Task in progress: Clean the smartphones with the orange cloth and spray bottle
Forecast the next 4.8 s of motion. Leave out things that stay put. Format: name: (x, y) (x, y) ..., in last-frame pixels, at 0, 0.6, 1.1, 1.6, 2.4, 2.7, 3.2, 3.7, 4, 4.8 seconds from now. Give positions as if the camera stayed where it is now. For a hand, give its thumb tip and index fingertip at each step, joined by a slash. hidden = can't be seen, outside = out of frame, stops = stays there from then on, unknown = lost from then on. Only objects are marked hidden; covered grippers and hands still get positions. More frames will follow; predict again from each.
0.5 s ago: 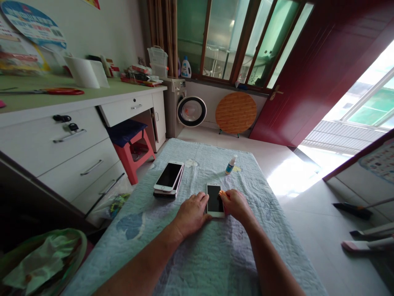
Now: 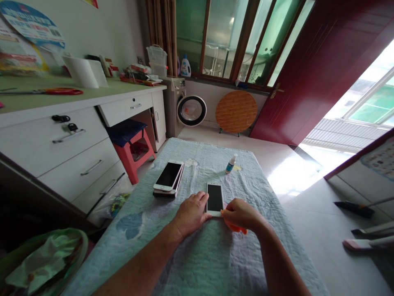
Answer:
orange cloth: (235, 224) (216, 195) (219, 181) (207, 180) (209, 180) (206, 182) (206, 190) (206, 194) (206, 182) (207, 208)
left hand: (210, 215)/(210, 196) (211, 214)/(211, 197) (210, 215)/(211, 198) (212, 214)/(212, 195) (211, 215)/(212, 197) (211, 216)/(211, 198) (210, 215)/(205, 185) (209, 215)/(207, 193) (212, 215)/(212, 199) (209, 211)/(206, 188)
right hand: (225, 214)/(232, 230) (217, 195)/(216, 199) (220, 179)/(219, 185) (207, 179)/(207, 182) (209, 178)/(210, 182) (206, 181)/(203, 182) (205, 204)/(202, 202) (207, 193)/(203, 194) (207, 181)/(204, 183) (208, 211)/(203, 211)

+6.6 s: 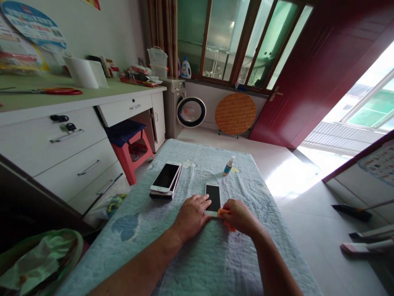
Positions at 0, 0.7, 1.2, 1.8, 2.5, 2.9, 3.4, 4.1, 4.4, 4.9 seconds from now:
orange cloth: (227, 219) (214, 189) (213, 185) (216, 213) (207, 215) (209, 215) (212, 215) (216, 210) (218, 207) (215, 209)
left hand: (209, 217)/(212, 202) (213, 216)/(215, 207) (209, 215)/(212, 208) (210, 218)/(211, 196) (205, 209)/(212, 201) (206, 209)/(212, 202) (206, 213)/(213, 202) stops
right hand: (223, 214)/(225, 221) (210, 198)/(206, 198) (209, 195)/(204, 188) (215, 218)/(214, 222) (206, 215)/(203, 209) (215, 211)/(213, 211) (212, 214)/(213, 211) (219, 209)/(215, 211) (219, 208)/(216, 208) (216, 213)/(214, 207)

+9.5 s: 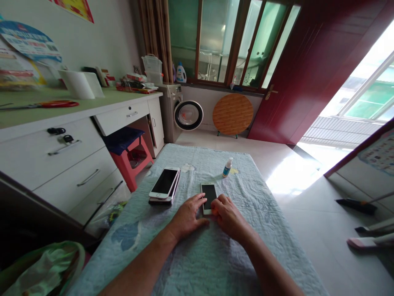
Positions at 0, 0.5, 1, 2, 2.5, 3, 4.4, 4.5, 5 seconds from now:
white smartphone: (209, 198) (209, 198) (209, 199) (209, 199) (209, 197) (218, 208) (208, 200) stops
orange cloth: (214, 210) (225, 193) (227, 194) (222, 209) (212, 201) (220, 193) (206, 209) (212, 207) (221, 211)
left hand: (209, 223)/(208, 200) (210, 214)/(204, 196) (210, 214)/(202, 198) (209, 213)/(207, 198) (211, 215)/(208, 199) (217, 227)/(216, 210) (209, 214)/(205, 196) (208, 215)/(206, 199) (205, 213)/(206, 201)
right hand: (217, 214)/(212, 213) (231, 201)/(225, 197) (234, 201)/(227, 198) (222, 208)/(218, 202) (210, 207)/(207, 209) (220, 194)/(215, 196) (207, 213)/(202, 219) (214, 209)/(208, 214) (217, 205)/(216, 206)

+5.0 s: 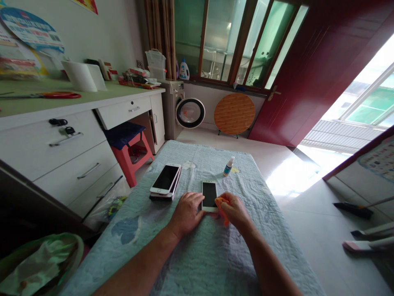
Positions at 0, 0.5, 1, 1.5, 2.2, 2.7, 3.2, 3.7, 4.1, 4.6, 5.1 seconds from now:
orange cloth: (222, 209) (220, 206) (213, 208) (218, 202) (206, 203) (210, 188) (201, 189) (200, 189) (206, 185) (202, 185) (210, 186)
left hand: (205, 211)/(207, 198) (215, 215)/(211, 195) (208, 204)/(204, 187) (208, 215)/(203, 190) (209, 215)/(204, 198) (205, 217)/(203, 199) (207, 217)/(202, 192) (206, 217)/(205, 199) (205, 217)/(204, 201) stops
right hand: (218, 202)/(217, 204) (221, 199)/(219, 198) (213, 204)/(209, 200) (218, 198)/(216, 195) (207, 207)/(200, 207) (211, 186)/(208, 191) (202, 188)/(198, 192) (199, 186)/(196, 185) (205, 183)/(203, 185) (202, 184)/(199, 184) (210, 184)/(207, 185)

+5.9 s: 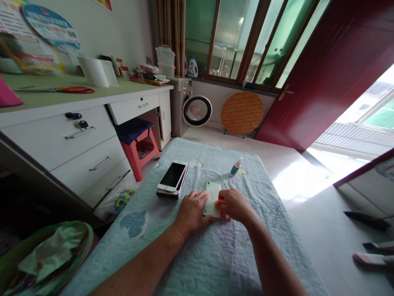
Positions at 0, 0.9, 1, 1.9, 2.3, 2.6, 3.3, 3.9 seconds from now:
orange cloth: (220, 204) (219, 186) (217, 186) (218, 194) (212, 185) (205, 186) (219, 186) (224, 213)
right hand: (221, 204)/(221, 205) (219, 185)/(217, 187) (218, 185)/(215, 188) (218, 194)/(215, 195) (212, 184)/(209, 185) (206, 186)/(202, 183) (220, 184)/(218, 186) (225, 215)/(222, 220)

